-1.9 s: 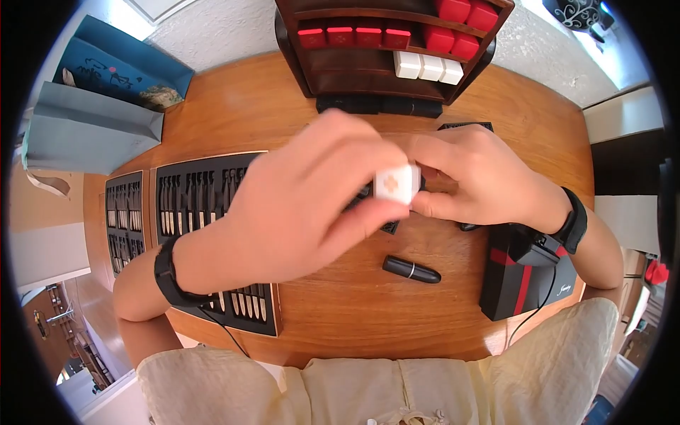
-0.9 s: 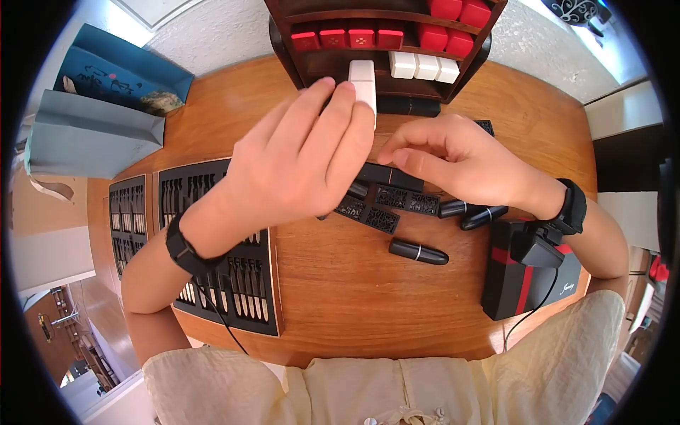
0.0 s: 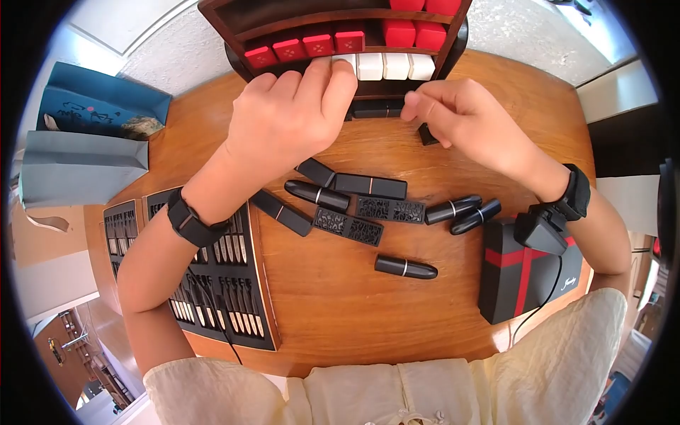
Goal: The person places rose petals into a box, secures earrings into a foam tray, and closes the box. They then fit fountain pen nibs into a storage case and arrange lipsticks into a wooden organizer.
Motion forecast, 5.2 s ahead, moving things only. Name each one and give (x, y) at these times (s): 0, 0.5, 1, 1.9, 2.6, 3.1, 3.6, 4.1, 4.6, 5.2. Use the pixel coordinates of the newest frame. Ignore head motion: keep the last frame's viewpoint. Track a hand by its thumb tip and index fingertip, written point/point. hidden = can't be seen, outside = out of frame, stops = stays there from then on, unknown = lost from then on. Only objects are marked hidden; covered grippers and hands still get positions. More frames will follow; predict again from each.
carved black lipstick: (348, 226) (348, 226) (349, 236) (376, 241) (264, 10) (253, 22) hidden hidden hidden (254, 17)
carved black lipstick: (391, 210) (391, 210) (391, 210) (391, 210) (391, 210) (391, 210) (391, 210) (405, 213) (404, 229) (340, 158)
left hand: (336, 83)/(329, 66) (333, 99)/(337, 76) (323, 238)/(323, 222) (339, 315)/(340, 313) (255, 58)/(269, 24) (227, 72)/(224, 38) (242, 96)/(238, 78) (355, 229)/(361, 213) (377, 247)/(392, 217) (298, 218)/(307, 207)
right hand: (410, 103)/(411, 122) (401, 124)/(418, 139) (407, 234)/(412, 210) (407, 227)/(402, 217) (326, 88)/(335, 59) (246, 45)/(214, 10) (288, 48)/(225, 20) (451, 232)/(459, 203) (416, 239)/(416, 211) (359, 159)/(300, 91)

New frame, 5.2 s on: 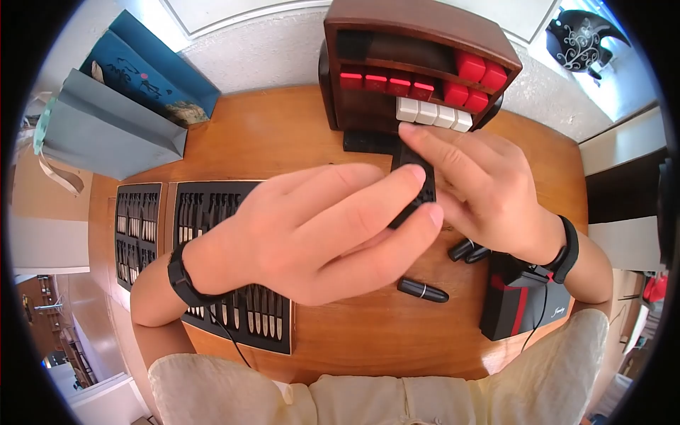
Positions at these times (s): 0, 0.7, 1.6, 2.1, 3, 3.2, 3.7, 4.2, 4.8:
carved black lipstick: (412, 183) (390, 52) (384, 54) stops
carved black lipstick: (470, 175) (470, 175) (470, 175) (470, 175) (470, 175) (453, 172) (461, 187) (453, 213) (438, 194)
carved black lipstick: (370, 142) (370, 142) (370, 142) (370, 142) (370, 142) (370, 142) (378, 148) (379, 166) (395, 189)
left hand: (389, 219)/(424, 206) (366, 89)/(404, 68) (346, 54)/(344, 41) (362, 63)/(345, 51) (355, 200)/(347, 184) (338, 199)/(351, 180) (348, 173)/(350, 144) (347, 200)/(354, 165) (388, 224)/(383, 215)
right hand: (423, 185)/(408, 129) (463, 52)/(446, 7) (516, 50)/(503, 34) (479, 82)/(502, 33) (470, 183)/(467, 125) (465, 204)/(454, 180) (479, 192)/(470, 177) (462, 229)/(457, 202) (444, 198)/(439, 204)

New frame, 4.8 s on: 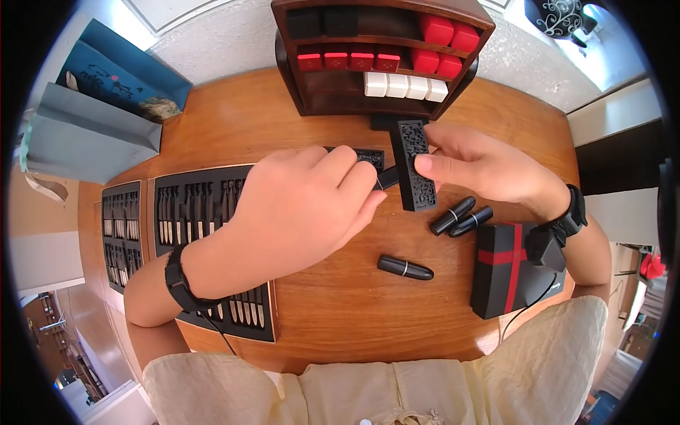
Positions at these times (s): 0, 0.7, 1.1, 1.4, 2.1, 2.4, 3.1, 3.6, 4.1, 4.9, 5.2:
carved black lipstick: (413, 165) (392, 173) (401, 158) (408, 116) (374, 34) (378, 32) (376, 19) (372, 24) stops
carved black lipstick: (359, 159) (351, 151) (351, 151) (351, 151) (351, 151) (351, 151) (351, 151) (351, 151) (355, 159) (411, 199) (426, 212)
left hand: (355, 197)/(347, 187) (344, 157)/(342, 147) (380, 221)/(395, 180) (381, 180)/(419, 152) (357, 62)/(354, 26) (333, 60)/(320, 2) (342, 29)/outside (331, 155)/(345, 130) (333, 165)/(332, 146) (387, 232)/(403, 166) (407, 256)/(432, 165)
right hand: (412, 164)/(412, 174) (400, 197)/(397, 169) (419, 183)/(411, 147) (425, 161)/(422, 113) (410, 111)/(392, 30) (414, 97)/(393, 27) (388, 102)/(371, 20) (415, 159)/(401, 141) (396, 201)/(376, 174) (399, 192)/(382, 141) (381, 252)/(362, 197)

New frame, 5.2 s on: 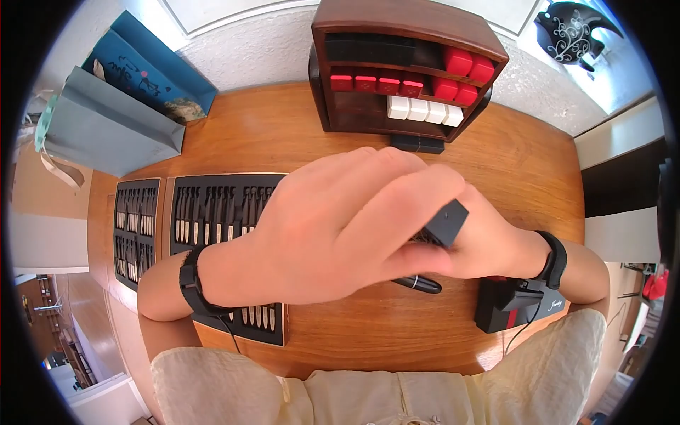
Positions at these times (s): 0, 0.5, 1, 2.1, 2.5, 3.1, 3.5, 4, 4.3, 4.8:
carved black lipstick: (442, 224) (425, 158) (447, 76) hidden hidden (429, 57) stops
square black lipstick with gold band: (393, 200) (393, 200) (393, 200) (393, 200) (409, 200) (382, 217) (365, 197) (371, 188) (385, 186) (398, 162)
left hand: (423, 263)/(451, 184) (403, 212)/(433, 180) (431, 136)/(463, 118) (397, 81)/(435, 67) (343, 191)/(354, 180) (366, 252)/(367, 196) (332, 164)/(350, 179) (338, 149)/(356, 180) (361, 150)/(370, 160) (368, 200)/(374, 154)
right hand: (398, 260)/(386, 209) (423, 187)/(409, 131) (471, 120)/(474, 64) (457, 166)/(445, 158) (426, 206)/(424, 195) (397, 230)/(382, 198) (388, 199)/(374, 219) (406, 186)/(399, 219) (397, 201)/(406, 224) (394, 189)/(390, 203)

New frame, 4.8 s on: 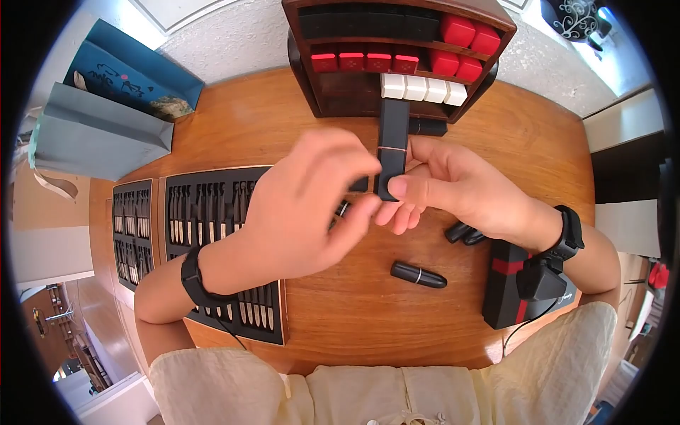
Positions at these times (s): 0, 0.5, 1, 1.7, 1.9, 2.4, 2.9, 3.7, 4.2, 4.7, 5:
square black lipstick with gold band: (392, 149) (357, 136) (336, 84) (331, 86) stops
square black lipstick with gold band: (357, 184) (357, 184) (357, 184) (357, 184) (357, 184) (335, 181) (361, 206) (375, 202) (353, 126) (353, 87) (355, 80)
left hand: (360, 193)/(363, 142) (341, 189)/(349, 170) (327, 106)/(329, 88) (313, 97)/(318, 95) (332, 158)/(330, 145) (323, 193)/(327, 168) (350, 220)/(358, 169) (357, 259)/(374, 250) (338, 168)/(357, 160) (331, 124)/(361, 110) (332, 119)/(363, 100)
right hand: (388, 182)/(386, 195) (373, 164)/(368, 189) (399, 181)/(386, 194) (437, 153)/(433, 149) (433, 180)/(430, 171) (406, 215)/(417, 208) (383, 230)/(384, 184) (390, 203)/(359, 161) (396, 175)/(376, 111) (392, 165)/(371, 99) (393, 156)/(372, 93)

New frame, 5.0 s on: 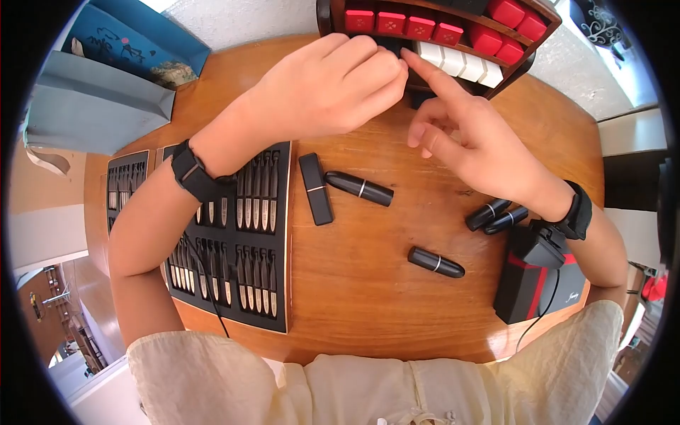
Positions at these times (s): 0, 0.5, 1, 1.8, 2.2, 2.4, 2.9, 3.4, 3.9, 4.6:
square black lipstick with gold band: (422, 100) (422, 100) (422, 100) (450, 107) (447, 118) (447, 118) (445, 127) (420, 183) (419, 158) (431, 210)
left hand: (359, 85)/(398, 67) (350, 90)/(396, 67) (338, 198)/(358, 182) (411, 138)/(420, 101) (393, 185)/(406, 141) (399, 186)/(422, 146) (405, 155)/(432, 118) (375, 181)/(399, 152) (400, 178)/(396, 166) (414, 196)/(431, 197)
right hand: (426, 132)/(406, 62) (444, 172)/(434, 159) (503, 190)/(511, 186) (498, 211)/(501, 198) (497, 181)/(506, 170) (494, 180)/(504, 167) (487, 177)/(497, 163) (485, 178)/(493, 163) (482, 176)/(496, 163) (455, 206)/(460, 185)

